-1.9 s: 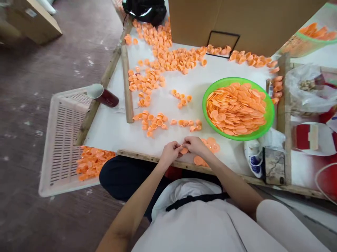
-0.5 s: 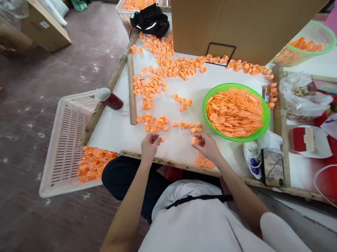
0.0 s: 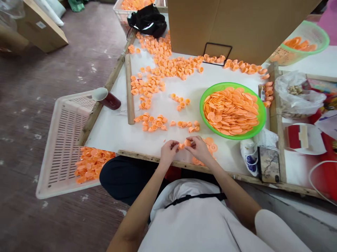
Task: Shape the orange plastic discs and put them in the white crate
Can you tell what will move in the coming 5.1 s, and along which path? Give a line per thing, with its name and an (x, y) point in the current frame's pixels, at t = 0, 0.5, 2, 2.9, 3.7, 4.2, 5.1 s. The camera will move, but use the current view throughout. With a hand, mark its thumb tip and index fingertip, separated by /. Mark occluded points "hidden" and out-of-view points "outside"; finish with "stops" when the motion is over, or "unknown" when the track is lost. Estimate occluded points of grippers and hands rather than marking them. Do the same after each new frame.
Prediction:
orange plastic disc: (187, 143) (188, 143) (189, 141) (188, 142) (188, 142) (186, 142) (178, 146)
right hand: (186, 146)/(186, 140) (188, 146)/(187, 139) (189, 144)/(187, 138) (189, 145)/(187, 140) (188, 146)/(186, 141) (187, 145)/(184, 138) (178, 147)/(174, 143)

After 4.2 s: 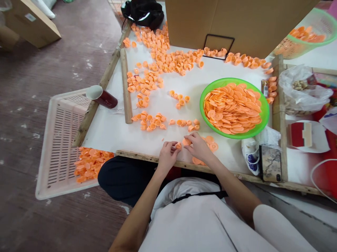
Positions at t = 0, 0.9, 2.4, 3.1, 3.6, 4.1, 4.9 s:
orange plastic disc: (186, 142) (178, 146) (178, 148) (177, 145) hidden hidden hidden
orange plastic disc: hidden hidden hidden hidden (201, 141) (199, 142) (180, 150)
right hand: (186, 145)/(184, 138) (178, 147)/(174, 143) (177, 145)/(176, 144) (176, 149)/(176, 145) (202, 141)/(201, 138) (197, 141)/(199, 142) (183, 149)/(183, 148)

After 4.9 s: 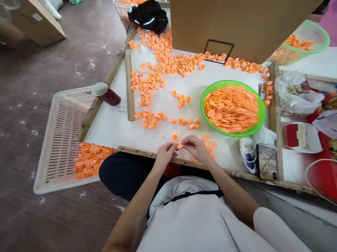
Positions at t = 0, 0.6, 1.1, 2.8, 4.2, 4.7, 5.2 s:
orange plastic cone: (175, 137) (175, 137) (175, 137) (175, 137) (182, 145) (183, 145) (182, 148)
orange plastic disc: hidden hidden hidden (204, 138) (190, 137) (190, 138) (182, 144)
right hand: (184, 145)/(183, 144) (180, 142)/(180, 142) (179, 143)/(181, 143) (204, 138)/(204, 136) (190, 137)/(192, 137) (190, 137)/(192, 137) (182, 145)/(183, 144)

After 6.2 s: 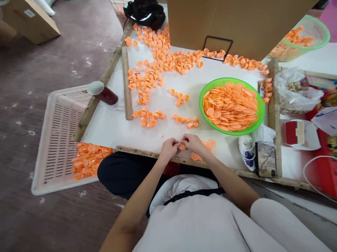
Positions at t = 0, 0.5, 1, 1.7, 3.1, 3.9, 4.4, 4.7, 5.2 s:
orange plastic disc: (182, 146) (147, 141) hidden hidden hidden hidden hidden hidden hidden
orange plastic disc: hidden hidden (198, 146) (198, 143) (178, 142) (177, 143) (178, 142) (178, 145) (154, 143)
orange plastic cone: hidden hidden hidden (155, 134) (178, 145) (177, 145) (177, 145) hidden hidden
left hand: (180, 143)/(180, 145) (146, 142)/(144, 141) (129, 137)/(127, 132) (157, 134)/(154, 127) (179, 143)/(176, 143) (177, 144)/(175, 143) (176, 145)/(175, 143) (177, 144)/(175, 144) (161, 144)/(159, 142)
right hand: (182, 141)/(184, 143) (195, 136)/(194, 135) (198, 147)/(194, 143) (199, 142)/(197, 142) (178, 140)/(178, 141) (178, 141)/(179, 142) (178, 145)/(179, 142) (178, 141)/(180, 142) (188, 138)/(188, 136)

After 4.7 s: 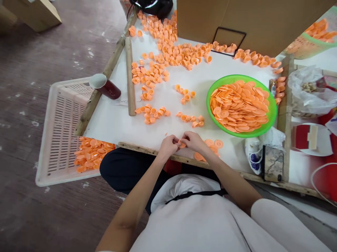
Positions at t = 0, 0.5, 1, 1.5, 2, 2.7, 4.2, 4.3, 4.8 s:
orange plastic disc: (182, 145) (158, 141) hidden hidden hidden hidden hidden hidden hidden
orange plastic disc: hidden hidden (202, 143) (200, 143) (186, 143) (186, 144) (190, 140) (193, 137) (184, 140)
orange plastic cone: hidden hidden hidden (182, 121) (184, 146) (185, 147) (185, 142) stops
left hand: (181, 144)/(179, 143) (165, 143)/(163, 141) unknown
right hand: (182, 140)/(184, 141) (194, 139)/(193, 136) (203, 145)/(201, 142) (198, 142)/(201, 142) (187, 146)/(186, 140) (185, 143)/(185, 142) (191, 138)/(191, 138) (194, 135)/(194, 135) (186, 139)/(186, 141)

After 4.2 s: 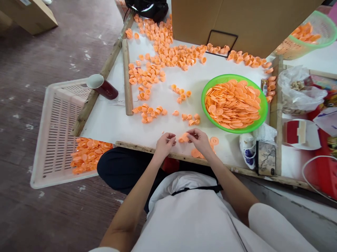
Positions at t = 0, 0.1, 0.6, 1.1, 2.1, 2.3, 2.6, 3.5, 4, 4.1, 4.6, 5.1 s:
orange plastic disc: (186, 137) (189, 135) (180, 138) (179, 137) hidden hidden hidden hidden hidden hidden hidden hidden
orange plastic disc: hidden hidden hidden hidden hidden (194, 153) (189, 147) (187, 144) (183, 138) (184, 137) (177, 137) (176, 138)
orange plastic cone: hidden hidden hidden hidden hidden hidden hidden (173, 132) (175, 132) (172, 132) (174, 137) (175, 139)
right hand: (187, 135)/(186, 136) (190, 133)/(190, 133) (182, 137)/(182, 139) (180, 137)/(182, 139) (190, 140)/(191, 139) (196, 151)/(196, 149) (189, 146)/(193, 147) (186, 142)/(189, 139) (183, 137)/(184, 132) (183, 136)/(185, 132) (177, 136)/(179, 135) (177, 136)/(178, 136)

